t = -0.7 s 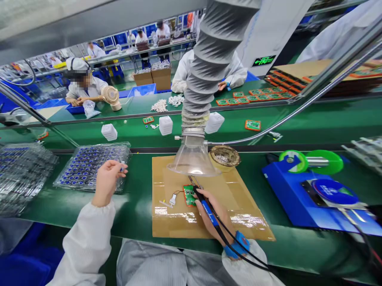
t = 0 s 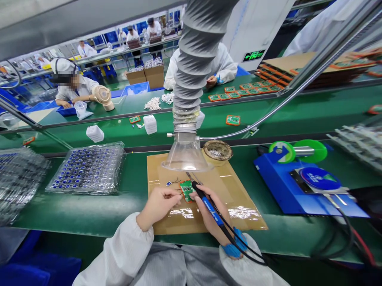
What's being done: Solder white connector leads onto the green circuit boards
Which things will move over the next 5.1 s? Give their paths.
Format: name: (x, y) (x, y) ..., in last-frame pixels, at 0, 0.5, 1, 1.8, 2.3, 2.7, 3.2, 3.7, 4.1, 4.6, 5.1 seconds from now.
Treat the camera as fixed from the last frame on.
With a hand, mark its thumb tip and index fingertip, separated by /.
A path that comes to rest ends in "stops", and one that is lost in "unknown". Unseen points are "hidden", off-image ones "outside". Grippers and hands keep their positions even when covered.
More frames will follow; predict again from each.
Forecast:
blue soldering iron: (208, 204) (206, 201) (207, 202) (225, 209) (220, 209) (218, 209) stops
green circuit board with white connector: (187, 190) (191, 184) (191, 182) (191, 180) (189, 179) stops
left hand: (184, 197)/(183, 201) (189, 200)/(188, 204) (181, 193)/(182, 197) (178, 192)/(181, 196) (176, 192)/(177, 196) stops
right hand: (196, 197)/(196, 187) (191, 197)/(195, 189) (193, 196)/(195, 188) (211, 203)/(210, 202) (208, 203)/(207, 202) (205, 203)/(204, 202) stops

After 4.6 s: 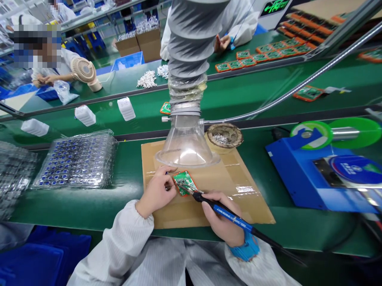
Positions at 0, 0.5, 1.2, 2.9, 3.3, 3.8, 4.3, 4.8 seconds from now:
blue soldering iron: (217, 208) (219, 209) (218, 209) (261, 189) (255, 190) (251, 195) (266, 199) (231, 198)
green circuit board with white connector: (184, 183) (185, 183) (185, 183) (87, 116) stops
green circuit board with white connector: (166, 107) (166, 107) (166, 107) (125, 113) (125, 116) (139, 168) (158, 168) (190, 179)
left hand: (172, 187)/(172, 192) (172, 187)/(172, 191) (172, 187)/(172, 192) (138, 117)/(137, 118) (129, 114)/(129, 118) (138, 165)/(134, 172) (155, 162)/(150, 168) (171, 179)/(171, 177)
right hand: (203, 200)/(203, 199) (205, 201)/(205, 200) (204, 202)/(204, 201) (244, 181)/(250, 173) (238, 184)/(243, 177) (237, 188)/(240, 181) (251, 192)/(251, 184) (216, 192)/(218, 179)

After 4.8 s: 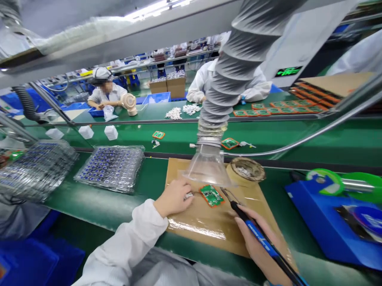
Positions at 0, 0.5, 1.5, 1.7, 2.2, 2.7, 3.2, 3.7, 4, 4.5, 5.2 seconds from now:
blue soldering iron: (249, 225) (221, 213) (224, 213) (225, 217) (232, 218) (233, 218) (248, 228) (243, 228) (243, 228) (243, 229) (268, 228)
green circuit board with white connector: (211, 195) (207, 198) (211, 198) (212, 199) (224, 193) (221, 189) (219, 188) (221, 185) (221, 185) (223, 183) (227, 180)
small blue component with leads: hidden hidden (121, 149) (139, 163) (196, 207) (192, 200) (193, 195) (194, 195) (193, 195) stops
left hand: (191, 196)/(190, 194) (130, 184)/(135, 177) (124, 151)/(124, 152) (180, 197)/(177, 198) (213, 215)/(208, 216) (202, 200)/(203, 205) (198, 197)/(199, 203) (198, 197)/(199, 203) (197, 198)/(199, 204) (197, 198)/(200, 204) (196, 196)/(194, 199)
right hand: (235, 215)/(236, 205) (214, 211)/(211, 199) (215, 209)/(213, 198) (214, 210)/(211, 198) (215, 210)/(220, 205) (218, 208)/(221, 203) (233, 217)/(231, 215) (229, 219)/(228, 216) (229, 219)/(228, 216) (229, 220)/(229, 217) (251, 216)/(249, 216)

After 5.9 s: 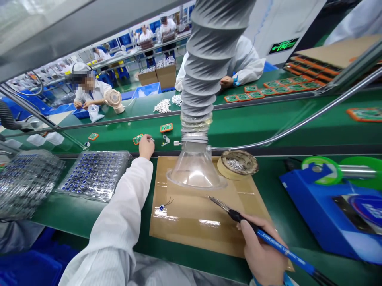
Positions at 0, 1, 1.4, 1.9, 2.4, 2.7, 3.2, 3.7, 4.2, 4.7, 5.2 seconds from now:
blue soldering iron: (257, 230) (250, 229) (230, 217) (228, 218) (202, 220) (210, 226) (213, 230) (216, 230) (214, 223) (248, 232) (231, 230)
green circuit board with white connector: (138, 140) (126, 138) stops
green circuit board with white connector: (167, 127) (176, 186) (173, 186) (192, 195) (193, 197) (194, 202) (195, 203) stops
small blue component with leads: (162, 207) (162, 207) hidden hidden hidden (159, 218) (165, 219) (171, 219) (179, 220) (179, 204) (179, 203)
left hand: (151, 143)/(152, 140) (166, 190)/(167, 181) (157, 198)/(165, 190) (173, 207)/(174, 202) (162, 209)/(169, 212) (160, 216)/(165, 215) (195, 232)/(193, 238) (196, 223)/(195, 228) (194, 220)/(195, 225) (184, 202)/(186, 208) (184, 202)/(185, 208)
right hand: (241, 219)/(240, 218) (234, 217)/(233, 214) (217, 209)/(218, 205) (213, 209)/(215, 203) (192, 213)/(191, 199) (201, 222)/(200, 207) (196, 226)/(200, 214) (199, 222)/(203, 213) (198, 218)/(202, 208) (228, 220)/(227, 215) (216, 222)/(215, 218)

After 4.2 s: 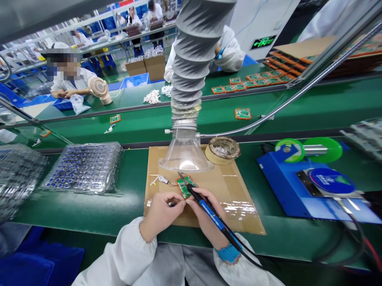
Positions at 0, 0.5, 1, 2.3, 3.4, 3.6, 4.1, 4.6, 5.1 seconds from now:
blue soldering iron: (202, 203) (231, 207) (217, 207) (217, 207) (252, 201) (265, 189) (250, 196) (246, 199) (244, 199)
green circuit board with white connector: (186, 187) (187, 186) (187, 185) (187, 184) (187, 183) (187, 183) (183, 187) (181, 190) (160, 176)
small blue component with leads: (171, 203) (171, 190) (171, 189) (170, 188) (171, 188) (171, 188) (165, 189) (163, 188) hidden
left hand: (185, 202)/(186, 207) (175, 188)/(177, 193) (175, 188)/(177, 193) (175, 187)/(177, 193) (175, 188)/(177, 193) (175, 187)/(177, 193) (168, 187)/(168, 190) (164, 190)/(165, 191) (152, 170)/(148, 171)
right hand: (188, 200)/(192, 191) (215, 199)/(213, 195) (205, 202)/(203, 199) (205, 202)/(204, 199) (237, 191)/(236, 189) (248, 179)/(251, 171) (235, 188)/(240, 179) (232, 191)/(236, 184) (232, 191)/(234, 185)

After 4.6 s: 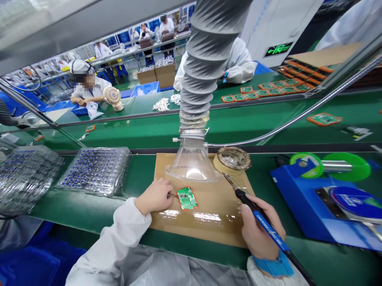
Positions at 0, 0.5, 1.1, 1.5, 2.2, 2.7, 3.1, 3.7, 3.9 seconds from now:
blue soldering iron: (256, 213) (254, 213) (250, 208) (250, 210) (250, 211) (259, 216) (260, 216) (224, 209) (207, 207)
green circuit board with white connector: (186, 198) (167, 183) (132, 132) stops
green circuit board with white connector: (172, 129) (172, 129) (172, 129) (172, 129) (163, 158) (182, 200) (178, 200) (190, 195) (190, 196)
left hand: (170, 197)/(170, 198) (159, 176)/(154, 176) (148, 168)/(151, 166) (171, 144)/(172, 137) (160, 165)/(159, 169) (177, 189)/(173, 190) (170, 190)/(167, 192) (184, 190)/(181, 188) (184, 198)/(181, 185)
right hand: (241, 203)/(245, 197) (240, 203)/(243, 197) (236, 203)/(241, 196) (238, 202)/(241, 196) (237, 202)/(239, 197) (242, 208)/(245, 198) (244, 209)/(246, 198) (213, 205)/(213, 194) (197, 205)/(198, 192)

